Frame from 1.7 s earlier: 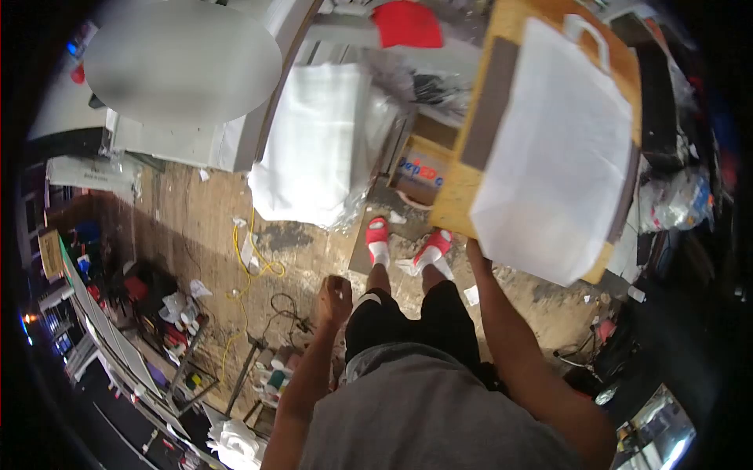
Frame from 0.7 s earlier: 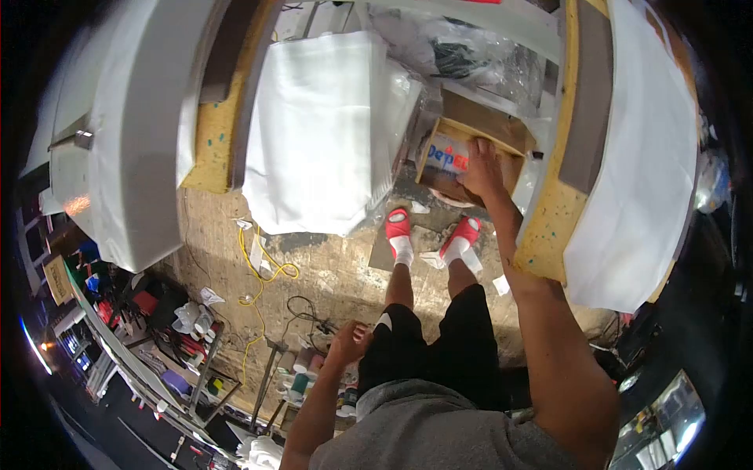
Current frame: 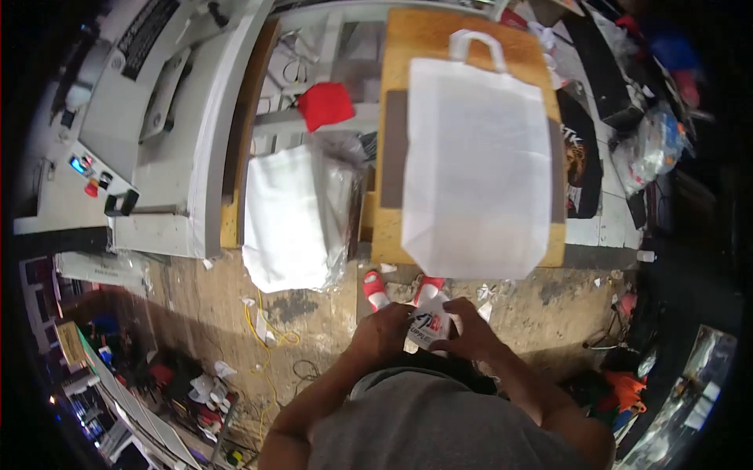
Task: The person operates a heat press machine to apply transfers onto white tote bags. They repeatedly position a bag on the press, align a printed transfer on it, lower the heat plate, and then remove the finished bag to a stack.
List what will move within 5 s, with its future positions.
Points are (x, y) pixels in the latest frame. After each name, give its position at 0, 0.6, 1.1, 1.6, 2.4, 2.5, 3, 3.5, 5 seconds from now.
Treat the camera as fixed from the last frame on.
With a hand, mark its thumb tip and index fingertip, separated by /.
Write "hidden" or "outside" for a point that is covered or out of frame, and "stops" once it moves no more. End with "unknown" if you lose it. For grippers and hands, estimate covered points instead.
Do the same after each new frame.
single DepED logo transfer sheet: (428, 324) (486, 156) (480, 152) (481, 152) (476, 149) (476, 149) (476, 149) hidden hidden
sliding heat press head with control panel: (159, 123) (159, 123) (159, 123) (159, 123) (149, 103) (155, 95) (333, 64) (596, 131) hidden
left hand: (408, 314)/(405, 300) (452, 146)/(438, 140) (444, 178)/(441, 163) (440, 180)/(440, 163) (143, 197)/(129, 193) (150, 198)/(136, 195) (329, 191)/(306, 207) (565, 227)/(559, 224) (415, 454)/(415, 449)
right hand: (437, 336)/(447, 305) (557, 194)/(566, 179) (542, 188)/(547, 171) (542, 185)/(548, 168) (574, 295)/(576, 292) (559, 306)/(560, 306) (523, 314)/(528, 313) (528, 330)/(526, 335) (409, 380)/(414, 378)

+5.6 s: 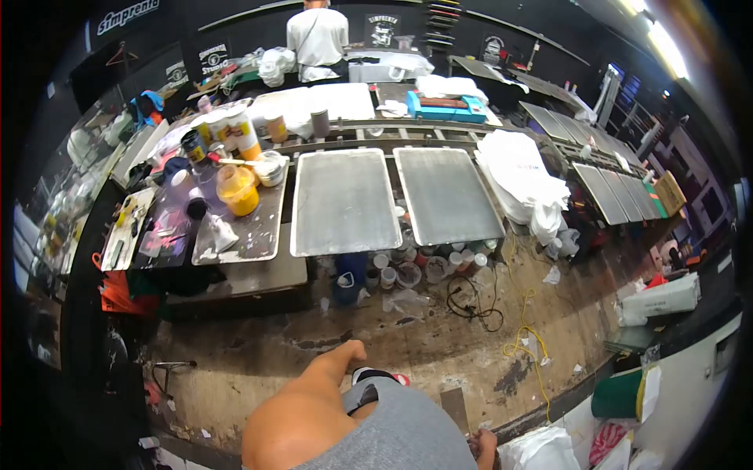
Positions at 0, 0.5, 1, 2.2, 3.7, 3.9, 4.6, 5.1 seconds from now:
left hand: (360, 355)/(360, 352) (336, 397)/(340, 394) (280, 409)/(283, 408) unknown
right hand: (479, 428)/(477, 428) outside (425, 459)/(423, 459) (353, 429)/(361, 427) (486, 370)/(481, 376) (494, 360)/(489, 367) (503, 352)/(498, 359) (501, 346)/(497, 355)

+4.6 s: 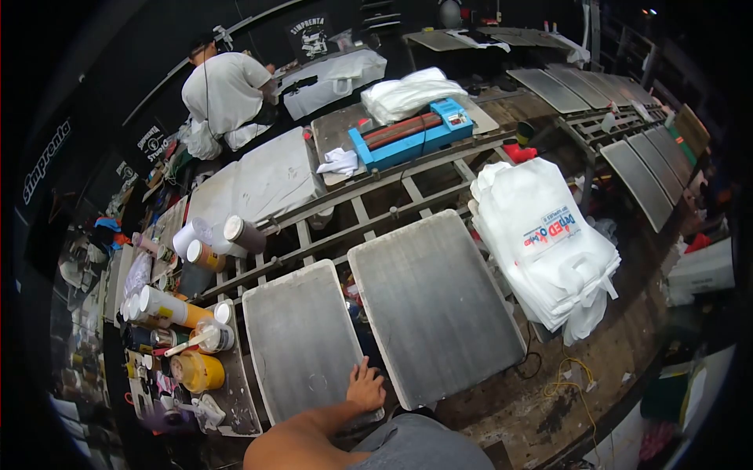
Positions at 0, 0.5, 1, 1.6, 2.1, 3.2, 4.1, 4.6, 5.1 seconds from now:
left hand: (382, 386)/(383, 376) (380, 389)/(379, 377) (372, 445)/(370, 442) outside outside outside outside (164, 448)/(167, 448) (164, 443)/(166, 443)
right hand: (523, 468)/outside (521, 461)/(518, 465) outside outside outside outside outside outside outside

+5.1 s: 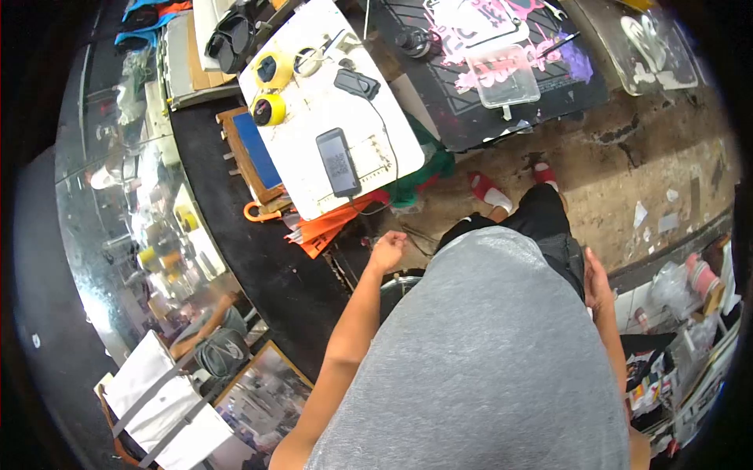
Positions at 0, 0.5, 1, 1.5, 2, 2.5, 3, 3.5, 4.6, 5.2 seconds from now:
left hand: (398, 238)/(401, 234) (392, 236)/(395, 234) (391, 236)/(394, 234) (391, 236)/(395, 233) (394, 232)/(397, 230) (419, 215)/(419, 219) (482, 192)/(480, 192) (591, 190)/(585, 186) unknown
right hand: (589, 245)/(566, 246) (581, 237)/(558, 240) (578, 236)/(554, 241) (578, 237)/(553, 240) (580, 239)/(556, 241) (602, 262)/(599, 267) (634, 266)/(630, 266) (656, 288)/(653, 287) (730, 251)/(728, 250) unknown

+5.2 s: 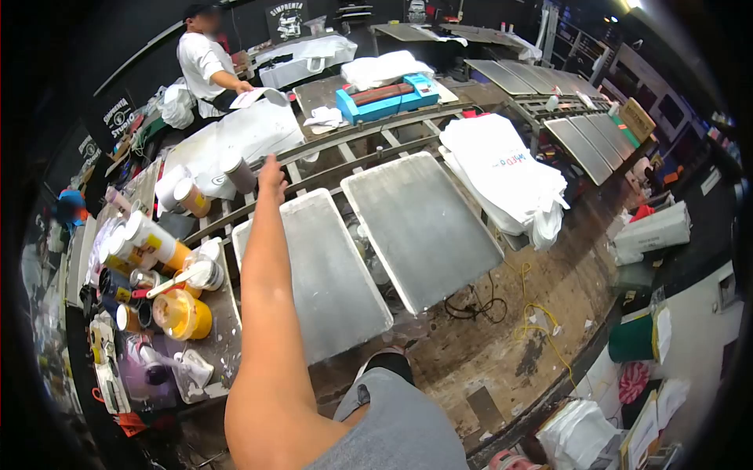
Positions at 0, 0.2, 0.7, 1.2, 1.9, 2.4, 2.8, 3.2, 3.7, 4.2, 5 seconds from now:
stack of DepED logo transfer sheets: (256, 96) (256, 96) (238, 104) (263, 80) (408, 431) outside outside outside outside outside (167, 466)
left hand: (272, 150)/(274, 158) (274, 119)/(274, 134) (248, 96)/(247, 98) (263, 85)/(260, 79) (401, 427)/(407, 413) outside outside outside outside outside (134, 443)/(143, 447)
right hand: (505, 448)/(502, 449) (507, 427)/(503, 428) (514, 456)/(510, 458) (520, 433)/(517, 437) (406, 449)/(413, 431) outside outside outside outside outside (139, 468)/(152, 469)

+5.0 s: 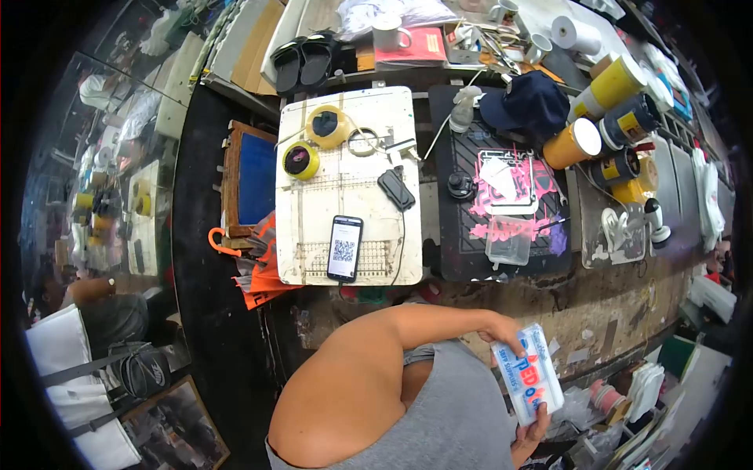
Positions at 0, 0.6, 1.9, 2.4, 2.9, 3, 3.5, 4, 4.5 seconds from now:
stack of DepED logo transfer sheets: (527, 374) (541, 379) (601, 428) (614, 415) (623, 413) stops
blank white tote bag: (645, 391) (645, 391) (645, 391) (645, 391) (645, 391) (645, 391) (645, 391) (651, 382) (671, 381)
left hand: (521, 353)/(526, 353) (540, 359)/(542, 359) (608, 325)/(608, 320) (661, 327)/(659, 323) (671, 328)/(669, 326) (671, 324)/(669, 322) (669, 379)/(669, 377) (663, 384)/(663, 382) (682, 383)/(677, 386)
right hand: (543, 401)/(541, 390) (556, 404)/(555, 391) (607, 446)/(605, 444) (621, 426)/(619, 426) (618, 428)/(612, 428) (611, 425)/(605, 425) (626, 398)/(622, 397) (650, 372)/(647, 371) (665, 389)/(659, 385)

